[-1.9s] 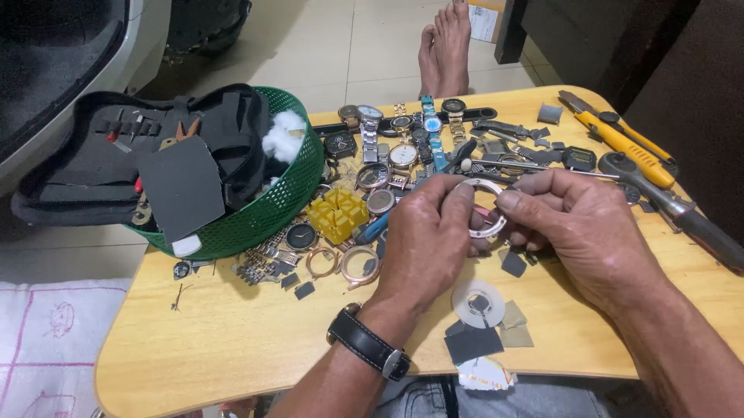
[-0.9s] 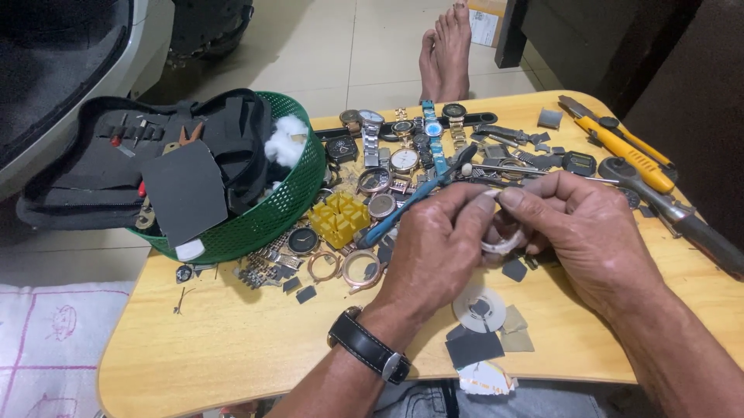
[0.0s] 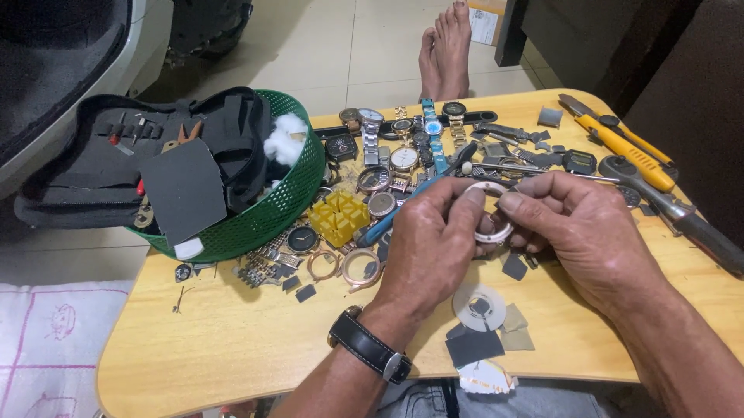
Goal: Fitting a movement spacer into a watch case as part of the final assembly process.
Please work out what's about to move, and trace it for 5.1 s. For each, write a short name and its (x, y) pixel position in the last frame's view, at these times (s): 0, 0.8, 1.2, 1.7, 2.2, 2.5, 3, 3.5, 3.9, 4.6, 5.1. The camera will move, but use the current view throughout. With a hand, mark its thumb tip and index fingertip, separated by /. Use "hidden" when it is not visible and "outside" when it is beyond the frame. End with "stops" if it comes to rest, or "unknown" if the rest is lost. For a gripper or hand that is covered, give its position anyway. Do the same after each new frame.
silver watch case ring: (489, 212) (492, 219) (482, 208) (485, 211) (479, 207) (493, 222) (503, 241) (487, 229) (488, 213) (494, 221) (484, 210)
left hand: (477, 200)/(489, 192) (481, 207)/(490, 198) (471, 197)/(478, 188) (475, 201)/(483, 189) (472, 193)/(478, 187) (484, 207)/(493, 201) (494, 218)/(504, 232) (484, 206)/(494, 215) (491, 212)/(493, 198) (482, 204)/(495, 198) (470, 194)/(481, 192)

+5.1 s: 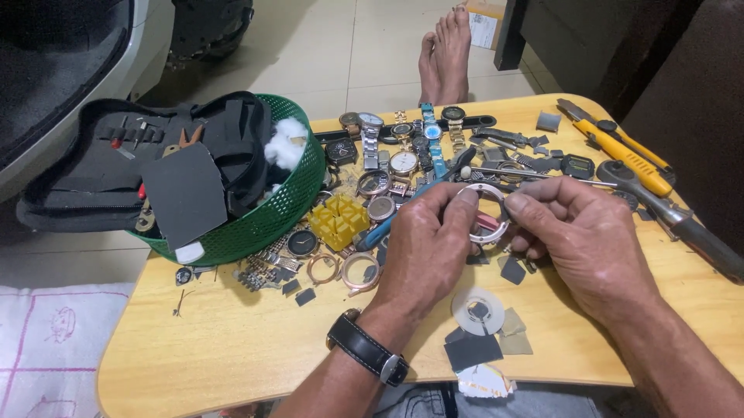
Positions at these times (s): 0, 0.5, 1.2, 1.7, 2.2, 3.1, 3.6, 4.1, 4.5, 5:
silver watch case ring: (484, 214) (479, 228) (480, 230) (486, 223) (492, 224) (494, 231) (494, 226) (486, 222) (501, 235) (498, 220)
left hand: (470, 198)/(481, 196) (494, 213)/(496, 212) (497, 218)/(503, 220) (475, 200)/(478, 204) (494, 210)/(491, 201) (486, 215)/(501, 210) (481, 209)/(493, 212) (485, 211)/(490, 202) (499, 226)/(505, 221) (496, 218)/(498, 202)
right hand: (519, 208)/(515, 200) (528, 202)/(530, 170) (515, 210)/(507, 208) (517, 209)/(516, 219) (518, 202)/(510, 198) (519, 207)/(513, 199) (514, 211)/(511, 203) (518, 207)/(516, 200) (524, 198)/(521, 197) (526, 198)/(526, 191)

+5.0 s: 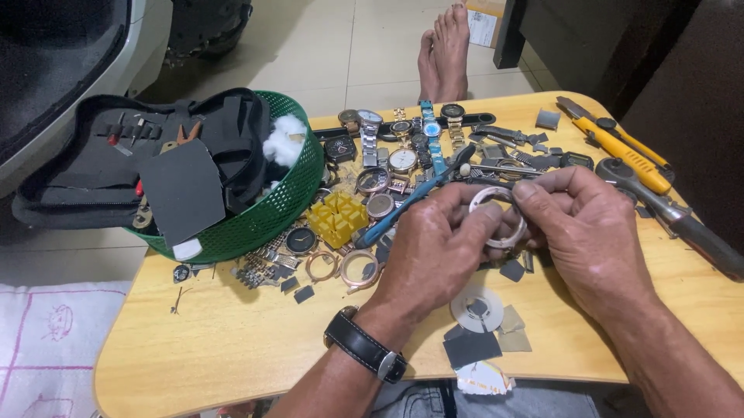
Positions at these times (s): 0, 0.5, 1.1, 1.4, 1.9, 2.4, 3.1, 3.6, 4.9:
silver watch case ring: (498, 217) (497, 214) (505, 229) (506, 223) (513, 236) (493, 218) (495, 220) (480, 224) (500, 215)
small dark sandpaper piece: hidden hidden hidden hidden hidden hidden (510, 212) (516, 197) (511, 200)
left hand: (495, 216)/(497, 199) (495, 213)/(491, 195) (516, 233)/(507, 213) (501, 220)/(500, 203) (508, 231)/(510, 217) (483, 206)/(489, 197) (483, 207)/(488, 195) (500, 215)/(504, 207) (496, 215)/(479, 184)
right hand: (525, 195)/(525, 189) (527, 193)/(526, 193) (507, 199)/(509, 196) (524, 196)/(522, 189) (513, 200)/(517, 193) (521, 206)/(524, 159) (522, 203)/(518, 175) (528, 201)/(531, 168) (522, 203)/(519, 189)

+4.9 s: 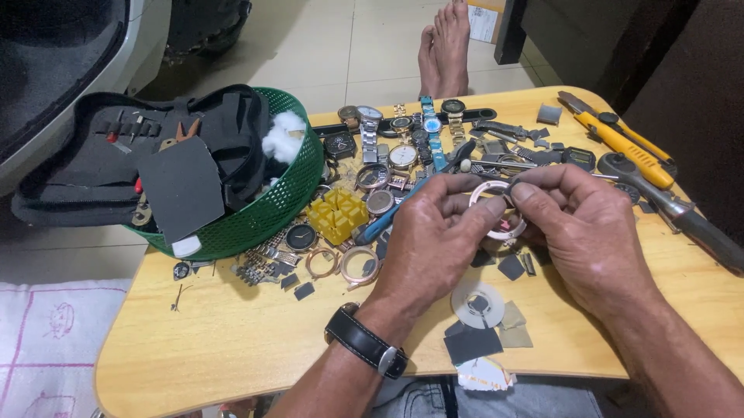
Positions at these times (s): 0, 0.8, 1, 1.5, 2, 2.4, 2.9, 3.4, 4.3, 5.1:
silver watch case ring: (499, 210) (501, 223) (502, 231) (499, 218) (496, 221) (495, 222) (503, 219) stops
left hand: (495, 210)/(478, 180) (489, 204)/(498, 194) (491, 207)/(502, 209) (482, 208)/(490, 202) (478, 204)/(490, 201) (476, 200)/(482, 193) (488, 200)/(488, 188) (483, 206)/(493, 198) (488, 208)/(478, 182) (485, 216)/(491, 195)
right hand: (521, 198)/(518, 184) (514, 201)/(499, 184) (511, 202)/(498, 195) (511, 200)/(504, 198) (511, 200)/(498, 190) (514, 200)/(497, 181) (521, 196)/(511, 187) (513, 195)/(507, 197) (534, 190)/(521, 165) (536, 189)/(509, 182)

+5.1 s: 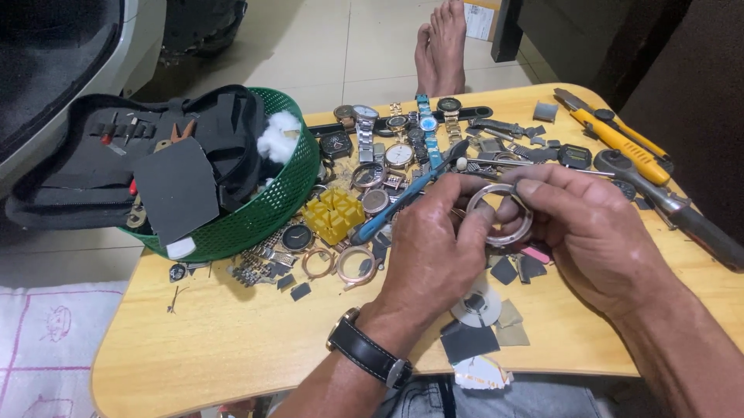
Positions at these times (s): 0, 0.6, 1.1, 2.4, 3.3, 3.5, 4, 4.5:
silver watch case ring: (500, 215) (503, 224) (498, 214) (432, 171) (424, 169) (431, 170) (448, 183) (437, 179)
blue and black toothbrush: (412, 190) (412, 190) (412, 190) (412, 190) (463, 141) (523, 127) (513, 207) (512, 211)
left hand: (480, 215)/(487, 194) (482, 215)/(483, 208) (478, 206)/(478, 201) (428, 177)/(425, 164) (406, 176)/(420, 166) (421, 176)/(429, 168) (433, 188)/(435, 159) (427, 184)/(430, 161)
right hand: (531, 188)/(505, 181) (531, 196)/(504, 180) (534, 185)/(515, 173) (550, 167)/(553, 163) (445, 165)/(448, 173) (515, 126)/(523, 106) (506, 203)/(483, 189) (507, 215)/(489, 212)

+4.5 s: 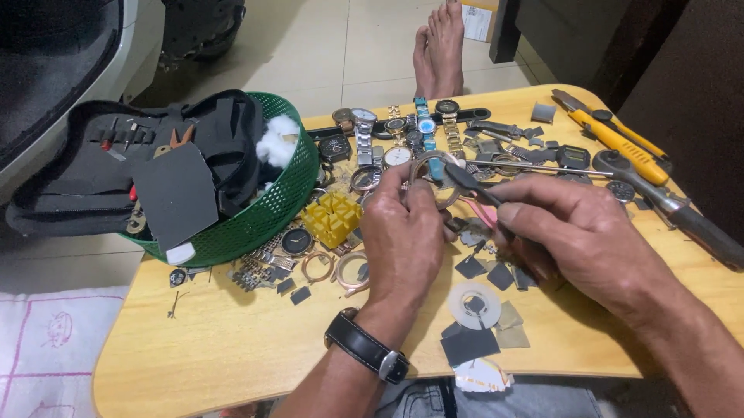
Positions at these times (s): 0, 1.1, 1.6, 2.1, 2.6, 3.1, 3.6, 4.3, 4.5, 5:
silver watch case ring: (435, 181) (432, 187) (420, 175) (442, 182) (452, 185) (426, 173) (439, 178) (439, 180) stops
blue and black toothbrush: (509, 212) (493, 209) (485, 219) (486, 222) (491, 221) (482, 220) (490, 213) (497, 212) (511, 197) (503, 216)
left hand: (425, 186)/(428, 163) (422, 188)/(419, 171) (405, 177)/(394, 146) (419, 188)/(424, 149) (426, 191)/(433, 155) (417, 187)/(397, 149) (435, 199)/(410, 158) (420, 186)/(415, 164) (429, 188)/(424, 162) (425, 189)/(419, 153)
right hand: (504, 216)/(487, 213) (480, 203)/(467, 181) (476, 224)/(467, 213) (477, 221)/(466, 217) (480, 218)/(479, 224) (470, 224)/(472, 233) (483, 214)/(487, 226) (494, 210)/(492, 229) (503, 189)/(506, 204) (497, 213)/(499, 231)

